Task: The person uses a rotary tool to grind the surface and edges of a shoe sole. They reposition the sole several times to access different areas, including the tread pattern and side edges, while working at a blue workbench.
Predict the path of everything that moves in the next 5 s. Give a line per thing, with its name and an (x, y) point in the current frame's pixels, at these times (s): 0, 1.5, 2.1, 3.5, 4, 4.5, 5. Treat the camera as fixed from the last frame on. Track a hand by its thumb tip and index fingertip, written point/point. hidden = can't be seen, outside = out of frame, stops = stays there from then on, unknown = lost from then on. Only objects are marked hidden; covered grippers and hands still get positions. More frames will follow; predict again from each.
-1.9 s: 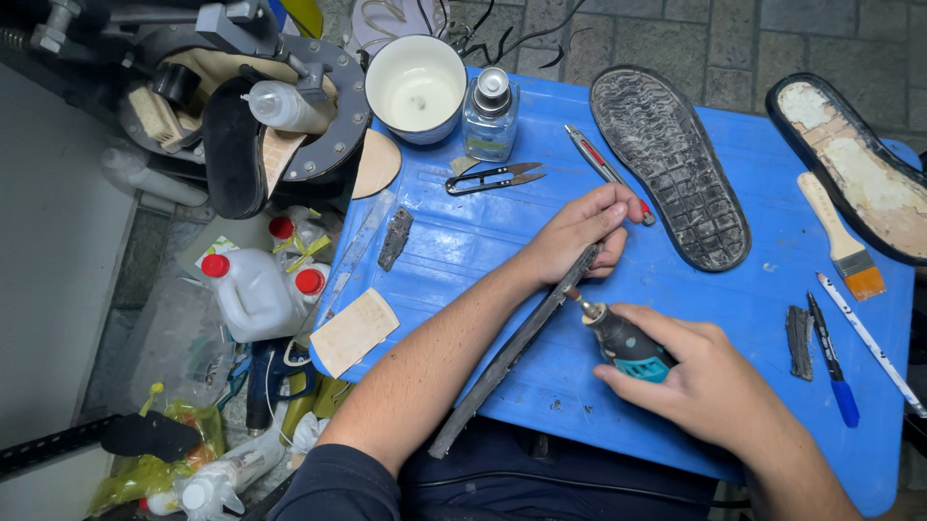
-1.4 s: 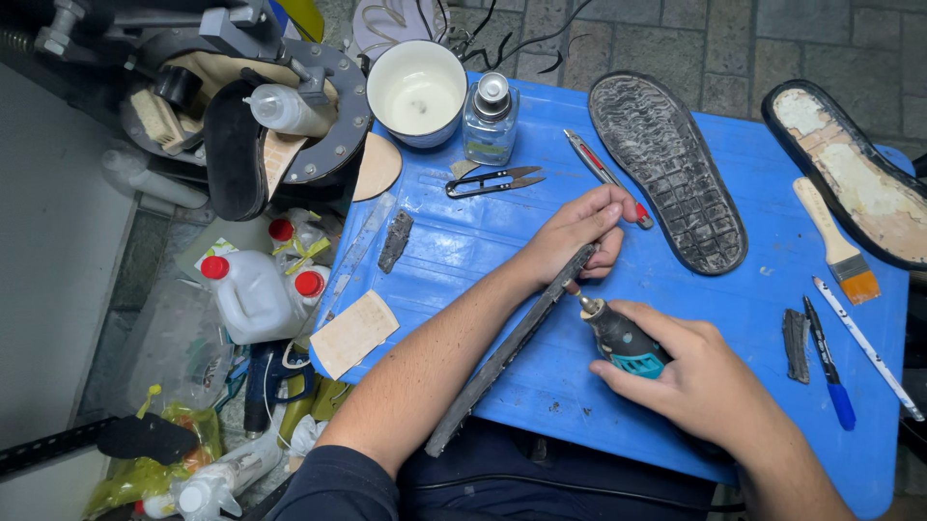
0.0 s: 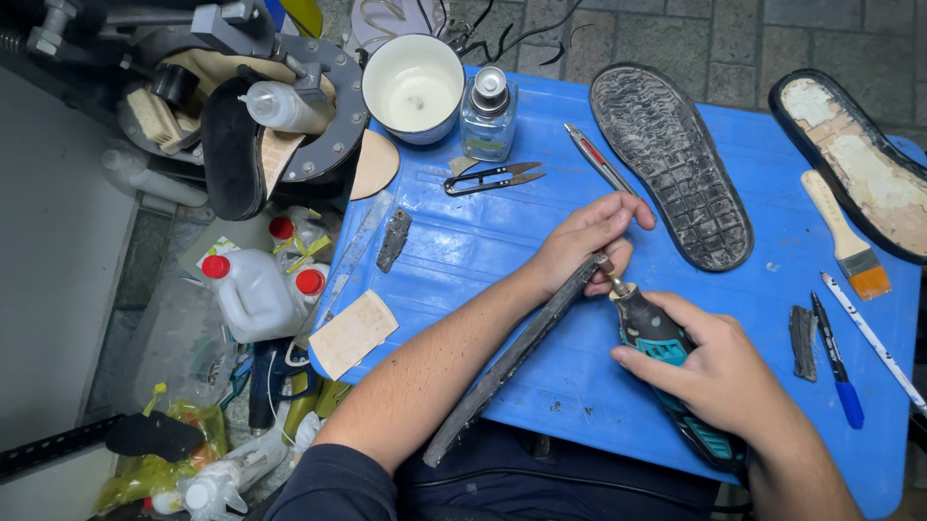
dark grey rubber shoe sole with dimpled tread: (516, 357) (517, 366) (514, 363) (526, 422) (517, 441) (503, 438) (504, 436)
teal and black rotary tool: (666, 362) (673, 363) (673, 362) (713, 356) (659, 417) (631, 418) (625, 427)
left hand: (621, 209)/(646, 226) (640, 231)/(652, 237) (646, 231)/(657, 238) (587, 375)/(518, 280) (543, 484)/(551, 347) (512, 477)/(543, 346) (513, 476)/(547, 348)
right hand: (619, 357)/(626, 305) (634, 375)/(635, 307) (629, 375)/(636, 319) (708, 321)/(668, 284) (625, 448)/(607, 374) (589, 447)/(585, 375) (595, 459)/(580, 389)

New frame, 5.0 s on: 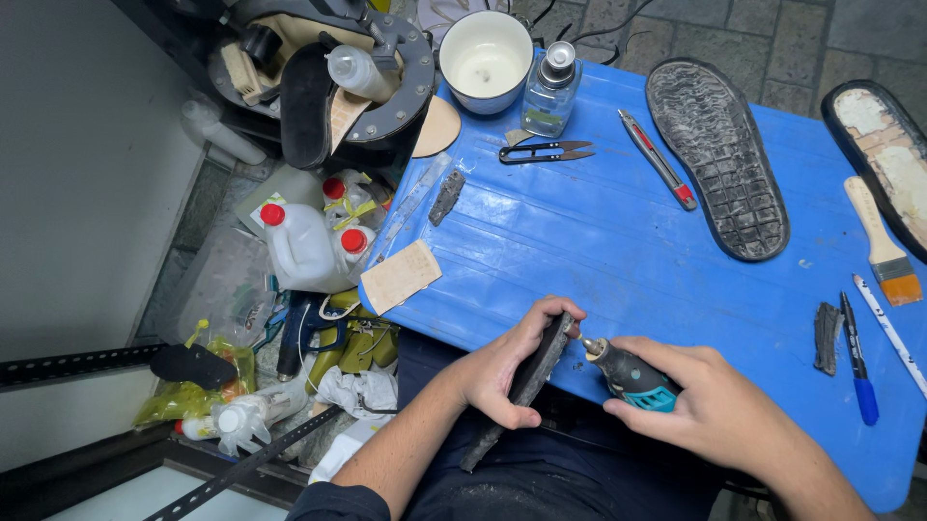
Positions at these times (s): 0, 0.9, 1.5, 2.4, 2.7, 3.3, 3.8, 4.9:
dark grey rubber shoe sole with dimpled tread: (526, 386) (524, 389) (524, 391) (523, 386) (525, 388) (523, 388) (525, 387) (492, 383)
left hand: (531, 422)/(576, 310) (531, 420)/(578, 309) (533, 423)/(582, 311) (531, 418)/(576, 306) (534, 420)/(578, 310) (533, 418)/(581, 308) (531, 420)/(577, 313) (476, 424)/(528, 319)

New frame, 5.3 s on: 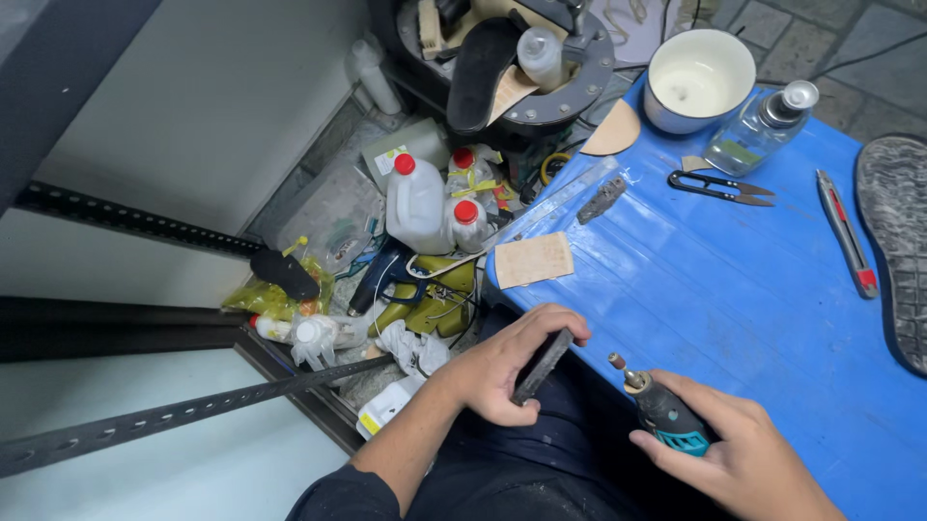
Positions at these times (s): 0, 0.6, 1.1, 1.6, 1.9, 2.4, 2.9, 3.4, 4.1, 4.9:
teal and black rotary tool: (678, 428) (649, 411) (638, 422) (635, 426) (635, 424) (633, 424) (629, 427) (632, 426) (630, 424) (635, 417)
right hand: (640, 441)/(647, 375) (615, 431)/(614, 370) (603, 442)/(598, 375) (599, 445)/(596, 378) (602, 442)/(599, 375) (600, 444)/(594, 376) (597, 445)/(590, 380) (602, 444)/(598, 380) (597, 443)/(596, 377) (594, 431)/(602, 363)

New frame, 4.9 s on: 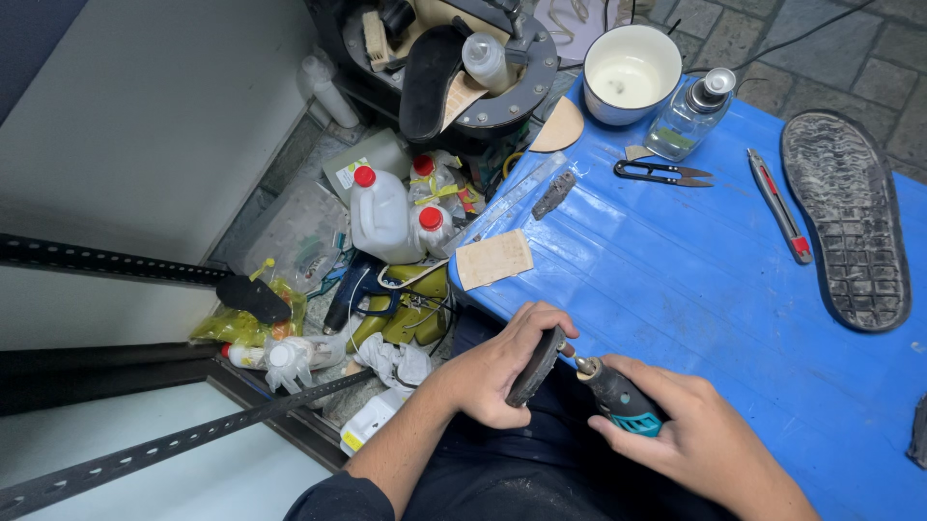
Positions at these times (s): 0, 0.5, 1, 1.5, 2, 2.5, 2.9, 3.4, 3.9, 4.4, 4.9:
dark grey rubber shoe sole with dimpled tread: (536, 369) (537, 372) (534, 370) (534, 370) (532, 367) (535, 341) (552, 343) (547, 347) (546, 349) (601, 325) (637, 257)
teal and black rotary tool: (634, 412) (642, 404) (637, 409) (634, 413) (639, 403) (677, 386) (676, 372) (658, 378) (648, 383) (760, 412) (812, 412)
left hand: (523, 414)/(571, 326) (526, 414)/(572, 330) (524, 413)/(571, 327) (524, 416)/(569, 327) (521, 410)/(573, 319) (519, 314)/(589, 276) (610, 268)/(635, 295) (609, 268)/(619, 307) (610, 267)/(623, 306) (606, 214)/(644, 239) (564, 280)/(547, 231)
right hand: (594, 429)/(599, 360) (609, 428)/(606, 363) (603, 431)/(598, 365) (597, 435)/(593, 369) (597, 422)/(599, 358) (640, 400)/(648, 338) (638, 381)/(658, 322) (623, 387)/(641, 328) (613, 392)/(628, 335) (730, 398)/(721, 348) (837, 389)/(785, 340)

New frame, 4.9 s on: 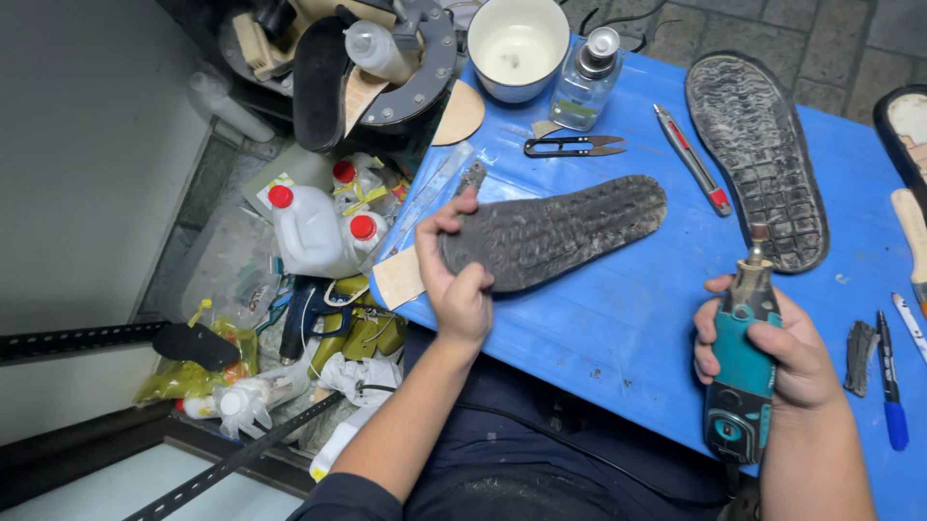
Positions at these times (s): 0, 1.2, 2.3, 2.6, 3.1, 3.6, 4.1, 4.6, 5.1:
dark grey rubber shoe sole with dimpled tread: (550, 234) (589, 275) stops
teal and black rotary tool: (743, 355) (688, 343) (683, 331) (686, 332) (687, 333) (684, 331) (685, 343) (685, 346) (675, 352)
left hand: (483, 271)/(455, 224) (680, 217)/(675, 196) (677, 217)/(671, 202) (684, 218)/(666, 195) (682, 221)/(664, 193) (680, 223)/(664, 194) (675, 230)/(666, 193) (669, 228)/(665, 195) (667, 229)/(666, 197)
right hand: (761, 330)/(715, 285) (657, 360)/(653, 297) (656, 352)/(646, 288) (656, 353)/(649, 288) (666, 351)/(660, 292) (655, 348)/(655, 285) (659, 359)/(653, 297) (664, 366)/(653, 303) (649, 373)/(637, 307)

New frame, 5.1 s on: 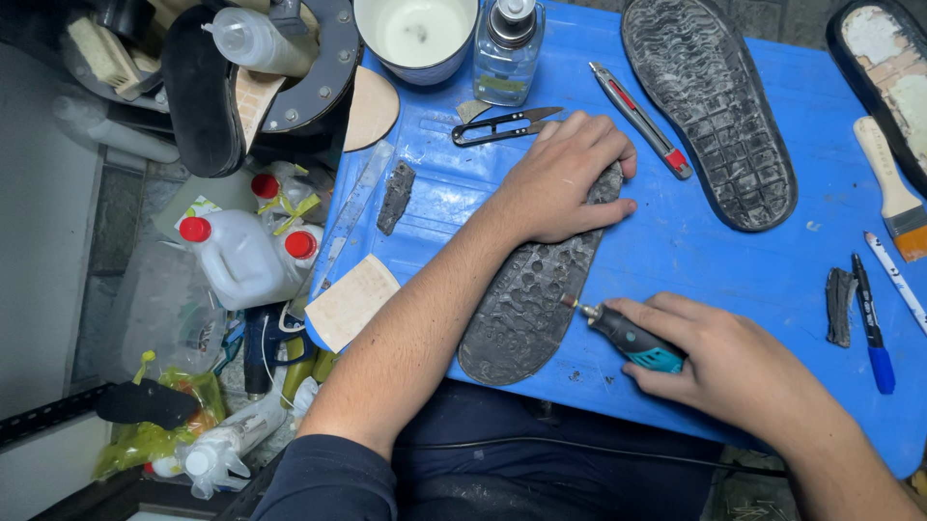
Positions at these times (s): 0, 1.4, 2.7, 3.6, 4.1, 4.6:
teal and black rotary tool: (649, 349) (643, 360) (637, 373) stops
right hand: (624, 375)/(605, 301) (628, 387)/(605, 316) (623, 395)/(589, 328) stops

